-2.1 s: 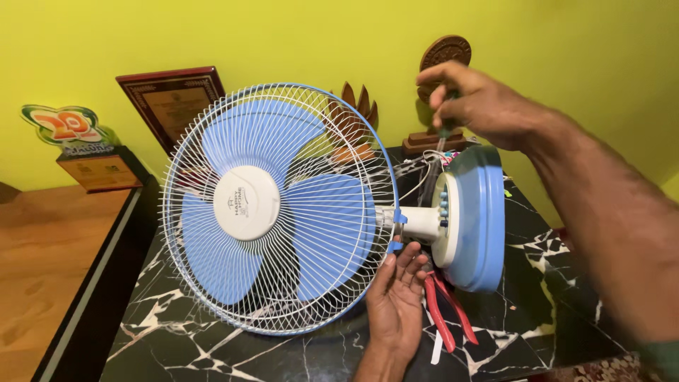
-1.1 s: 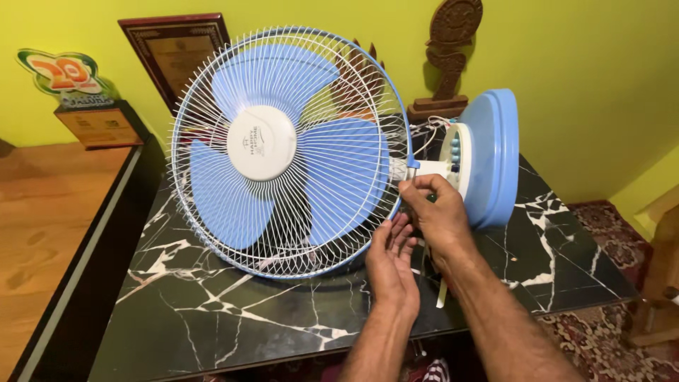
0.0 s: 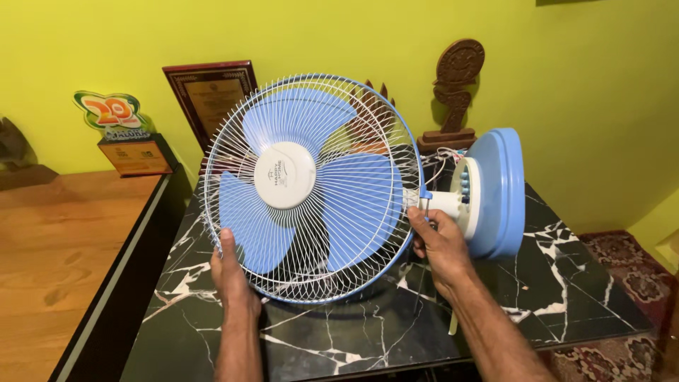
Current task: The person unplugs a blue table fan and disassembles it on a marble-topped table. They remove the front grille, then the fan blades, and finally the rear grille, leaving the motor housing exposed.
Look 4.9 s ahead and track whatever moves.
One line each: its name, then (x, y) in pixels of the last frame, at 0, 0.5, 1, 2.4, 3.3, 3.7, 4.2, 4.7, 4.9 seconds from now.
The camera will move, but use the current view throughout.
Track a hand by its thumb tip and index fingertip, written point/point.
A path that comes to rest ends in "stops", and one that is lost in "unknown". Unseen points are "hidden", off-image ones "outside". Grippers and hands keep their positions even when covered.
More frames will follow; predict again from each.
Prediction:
blue plastic grille rim ring: (313, 189) (317, 189) (320, 186) (316, 189) (277, 154) (273, 191) (247, 188) (61, 268) (117, 275)
white wire front grille with logo disc: (285, 175) (285, 176) (293, 177) (254, 205) stops
green-handled screwdriver: (432, 225) (427, 236) (419, 277) (427, 266) (407, 208) hidden hidden hidden (195, 293)
left hand: (226, 232)/(228, 238) (224, 231)/(236, 236) (240, 254)/(255, 265) (262, 271)/(266, 282) (218, 264)/(211, 247) (165, 302)/(181, 283) (146, 298)/(180, 281) (56, 366)/(89, 350) (110, 335)/(139, 338)
right hand: (412, 209)/(410, 219) (402, 225)/(405, 224) (406, 249)/(404, 249) (407, 254)/(415, 260) (394, 191)/(397, 182) (370, 249)/(379, 236) (312, 227)/(318, 215) (169, 260)/(184, 239) (194, 259)/(199, 251)

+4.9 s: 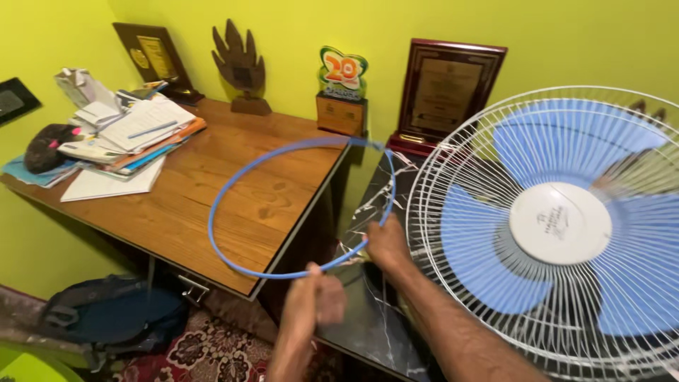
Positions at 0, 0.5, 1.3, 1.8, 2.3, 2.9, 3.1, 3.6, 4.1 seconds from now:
blue plastic grille rim ring: (302, 208) (293, 240) (288, 219) stops
white wire front grille with logo disc: (560, 223) (560, 223) (560, 223) (558, 214) (539, 229) (513, 111) (399, 39) (294, 162) (295, 195)
green-handled screwdriver: (359, 258) hidden hidden hidden hidden hidden hidden (359, 182) (347, 224)
left hand: (306, 266)/(321, 279) (308, 238)/(284, 220) (491, 178)/(456, 147) (456, 138)/(416, 144) (420, 171)/(391, 196) (281, 117)/(312, 113) (262, 80)/(249, 107) (202, 206)/(199, 198) (215, 224)/(211, 219)
right hand: (372, 226)/(374, 220) (373, 250)/(386, 215) (566, 171)/(608, 138) outside outside outside outside (378, 196)/(372, 183) (357, 234)/(343, 230)

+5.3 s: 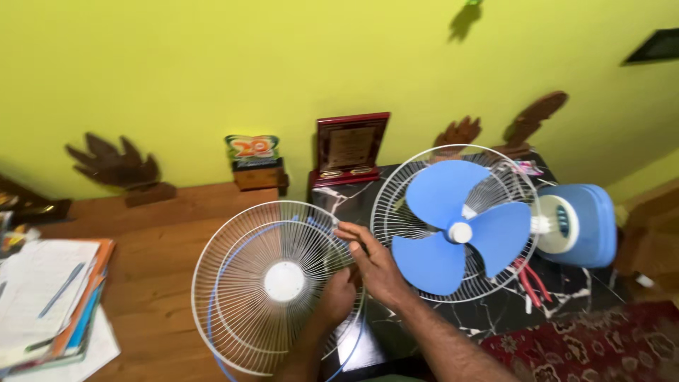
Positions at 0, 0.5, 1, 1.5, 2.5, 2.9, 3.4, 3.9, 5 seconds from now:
blue plastic grille rim ring: (284, 308) (284, 308) (284, 308) (284, 308) (282, 265) stops
white wire front grille with logo disc: (284, 281) (284, 281) (284, 281) (284, 281) (280, 267) (283, 266) (286, 261) stops
green-handled screwdriver: (353, 272) (437, 274) (445, 275) (364, 301) hidden hidden (405, 296) (468, 241) (446, 225)
left hand: (359, 275)/(373, 260) (424, 274)/(435, 266) (439, 275)/(444, 254) (356, 326)/(323, 299) (243, 335)/(234, 336) (248, 339)/(233, 337) (291, 277)/(242, 273) (437, 244)/(429, 252) (443, 226)/(439, 218)
right hand: (351, 245)/(343, 227) (446, 272)/(444, 272) (450, 277)/(449, 284) (361, 295)/(365, 302) (352, 277)/(348, 279) (353, 278)/(350, 282) (406, 270)/(407, 291) (464, 239)/(450, 255) (443, 228)/(464, 228)

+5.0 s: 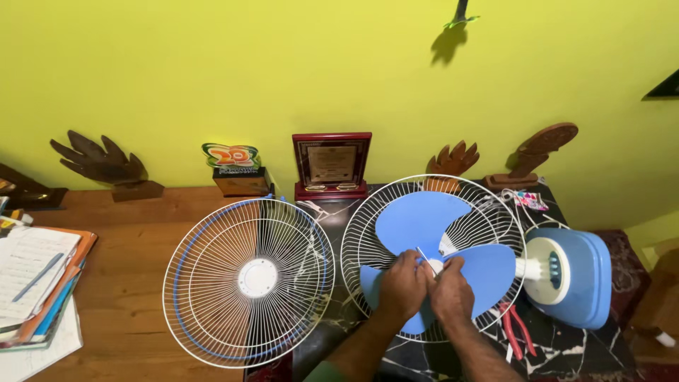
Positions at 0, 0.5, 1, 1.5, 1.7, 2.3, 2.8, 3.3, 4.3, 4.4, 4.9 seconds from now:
white round blade cap nut: (434, 267) (430, 265) (432, 272) (434, 273) (434, 273) (432, 274) (433, 281) (432, 277) (433, 276) (434, 278) (435, 285)
green-handled screwdriver: (429, 262) (424, 268) (423, 266) (424, 269) (426, 274) (422, 275) (425, 274) (453, 282) (423, 282) (425, 281) (434, 292)
left hand: (421, 267)/(419, 258) (413, 278)/(418, 244) (388, 255)/(372, 250) (412, 255)/(404, 259) (413, 253)/(406, 255) (414, 255)/(405, 262) (416, 259)/(412, 262) (406, 264)/(410, 265) (405, 262)/(409, 266) (404, 263)/(407, 265) (402, 276)/(396, 275)
right hand: (424, 266)/(448, 268) (422, 271)/(443, 265) (422, 268)/(447, 270) (423, 270)/(449, 273) (420, 272)/(448, 274) (420, 278)/(441, 276) (422, 280)/(443, 281) (450, 279)/(427, 294) (427, 291)/(440, 271) (426, 286)/(445, 279) (432, 295)/(447, 276)

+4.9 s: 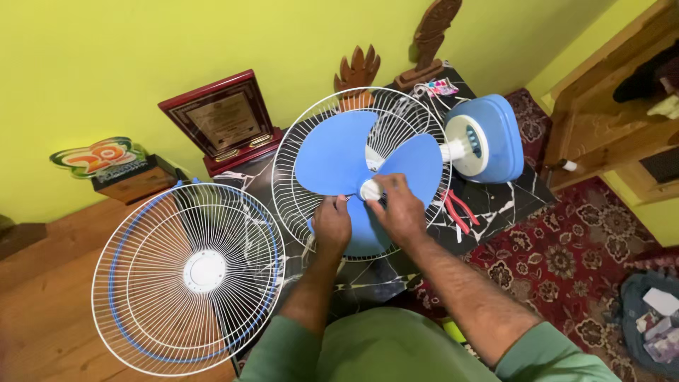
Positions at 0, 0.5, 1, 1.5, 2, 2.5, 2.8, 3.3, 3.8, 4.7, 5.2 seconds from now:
white round blade cap nut: (370, 191) (370, 185) (367, 190) (370, 190) (367, 182) (368, 188) (369, 189) (369, 186) (370, 186) (281, 212) (235, 270)
green-handled screwdriver: (371, 198) (365, 183) (369, 191) (376, 186) (386, 178) (374, 192) (376, 196) (373, 188) (381, 191) (297, 218) (311, 207)
left hand: (343, 199)/(339, 200) (363, 194)/(356, 186) (365, 204)/(358, 169) (367, 205)/(369, 172) (360, 204)/(378, 182) (360, 204)/(363, 170) (362, 206)/(362, 174) (363, 206)/(360, 172) (358, 204)/(359, 171) (287, 218)/(283, 209) (240, 278)/(228, 262)
right hand: (371, 202)/(377, 178) (364, 186)/(383, 189) (366, 205)/(370, 178) (382, 185)/(385, 180) (391, 187)/(390, 182) (372, 204)/(375, 177) (371, 209)/(384, 206) (370, 201)/(371, 174) (370, 196)/(388, 183) (286, 230)/(283, 196) (305, 216)/(307, 210)

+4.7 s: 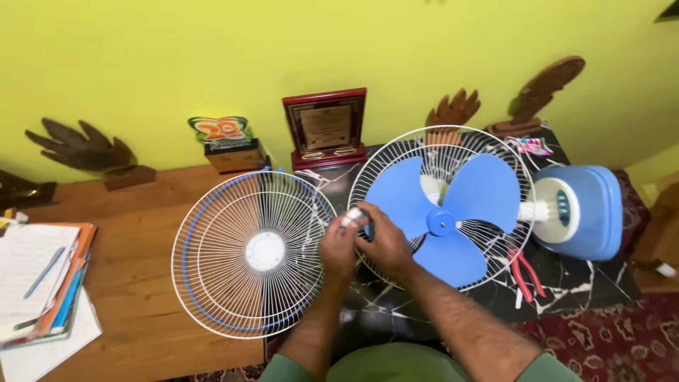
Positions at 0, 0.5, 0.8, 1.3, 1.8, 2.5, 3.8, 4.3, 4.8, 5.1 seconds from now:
white round blade cap nut: (354, 219) (287, 258) (296, 267) stops
green-handled screwdriver: (369, 228) (379, 222) (471, 229) (458, 216) (456, 218) (461, 209) (465, 206) (460, 205) stops
left hand: (355, 225)/(352, 215) (289, 266)/(282, 248) (341, 225)/(335, 201) (443, 209)/(436, 196) (438, 207)/(429, 202) (443, 234)/(431, 205) (446, 233)/(437, 209) stops
right hand: (355, 237)/(363, 204) (372, 229)/(374, 224) (464, 218)/(462, 223) (444, 222)/(444, 231) (443, 227)/(449, 234) (445, 211)/(445, 232) (444, 207)/(455, 228) (443, 208)/(447, 228) stops

